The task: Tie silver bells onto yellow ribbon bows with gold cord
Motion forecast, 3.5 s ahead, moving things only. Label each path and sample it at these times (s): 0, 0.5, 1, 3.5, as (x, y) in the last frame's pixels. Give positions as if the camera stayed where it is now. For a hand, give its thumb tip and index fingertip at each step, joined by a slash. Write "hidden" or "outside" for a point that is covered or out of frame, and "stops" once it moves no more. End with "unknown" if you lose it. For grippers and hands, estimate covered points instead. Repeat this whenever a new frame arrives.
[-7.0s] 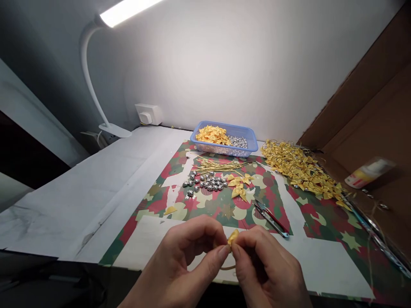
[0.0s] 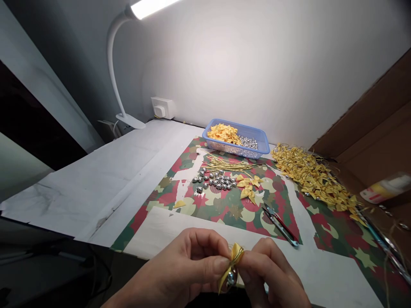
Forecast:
yellow ribbon bow with silver bell and gold cord loop: (232, 267) (233, 266) (235, 260) (243, 277)
left hand: (234, 262)/(230, 262) (238, 264)/(232, 263) (234, 263)/(232, 267) (242, 275)/(227, 267)

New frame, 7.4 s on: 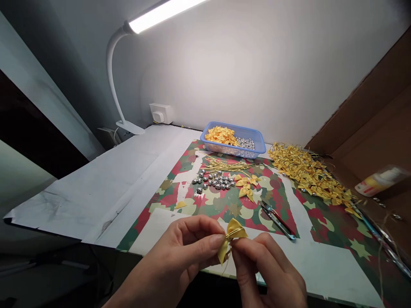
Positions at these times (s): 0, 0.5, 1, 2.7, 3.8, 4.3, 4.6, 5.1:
yellow ribbon bow with silver bell and gold cord loop: (231, 240) (231, 242) (231, 244) (232, 239) (231, 232) (232, 238) (228, 228) (225, 228)
left hand: (226, 235)/(220, 231) (227, 238)/(222, 235) (231, 240)/(226, 242) (229, 236)/(225, 236) (224, 233)/(226, 249) (225, 240)/(232, 257) (230, 228)/(232, 239) (228, 229)/(230, 241)

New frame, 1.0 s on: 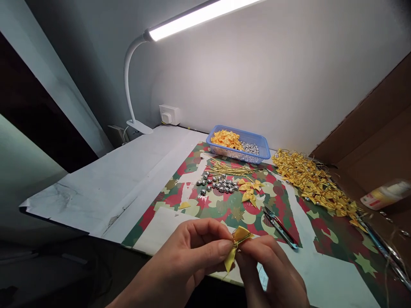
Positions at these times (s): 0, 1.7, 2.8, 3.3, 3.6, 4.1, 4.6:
yellow ribbon bow with silver bell and gold cord loop: (236, 246) (237, 241) (234, 235) (235, 241) (232, 230) (229, 231) (229, 233)
left hand: (237, 241)/(232, 243) (235, 238)/(230, 237) (228, 235)/(230, 251) (228, 242)/(235, 260) (234, 230)/(236, 242) (233, 231)/(233, 243) (232, 229)/(229, 242)

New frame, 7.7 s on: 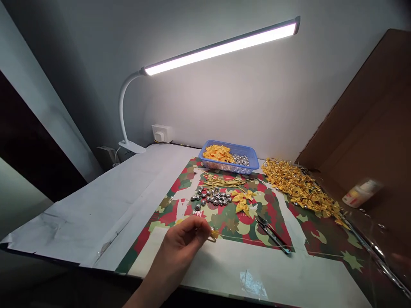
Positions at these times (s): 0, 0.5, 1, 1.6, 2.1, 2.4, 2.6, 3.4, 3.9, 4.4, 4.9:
yellow ribbon bow with silver bell and gold cord loop: (214, 234) (236, 250) (238, 249) (237, 250) (239, 251) (242, 247) (244, 245) (250, 237) (248, 234) (249, 238) (224, 224)
thread snips: (273, 234) (270, 227) (259, 259) (255, 256) (250, 254) (263, 232) (260, 226) (267, 226) stops
left hand: (215, 228)/(213, 236) (237, 248)/(233, 243) (231, 253)/(232, 249) (228, 259)/(232, 255) (229, 258)/(234, 260) unknown

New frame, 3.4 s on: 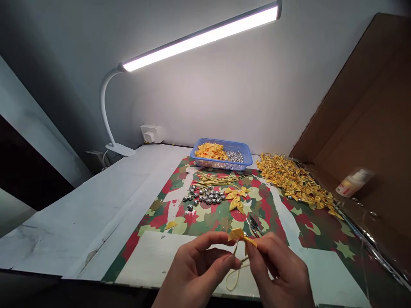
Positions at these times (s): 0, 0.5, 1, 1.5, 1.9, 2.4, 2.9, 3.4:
yellow ribbon bow with silver bell and gold cord loop: (240, 238) (238, 235) (239, 238) (211, 227) (217, 237) (217, 237) (226, 251) (210, 238)
left hand: (237, 254)/(237, 244) (218, 248)/(223, 266) (230, 239)/(236, 249) (218, 229)/(206, 236) (220, 236)/(211, 231) (222, 237)/(209, 247) (231, 252)/(221, 267) (214, 231)/(203, 238)
right hand: (250, 246)/(246, 258) (252, 245)/(248, 254) (249, 245)/(243, 250) (257, 237)/(254, 241) (234, 236)/(228, 249) (232, 247)/(231, 255) (236, 226)/(243, 241) (242, 247)/(236, 247)

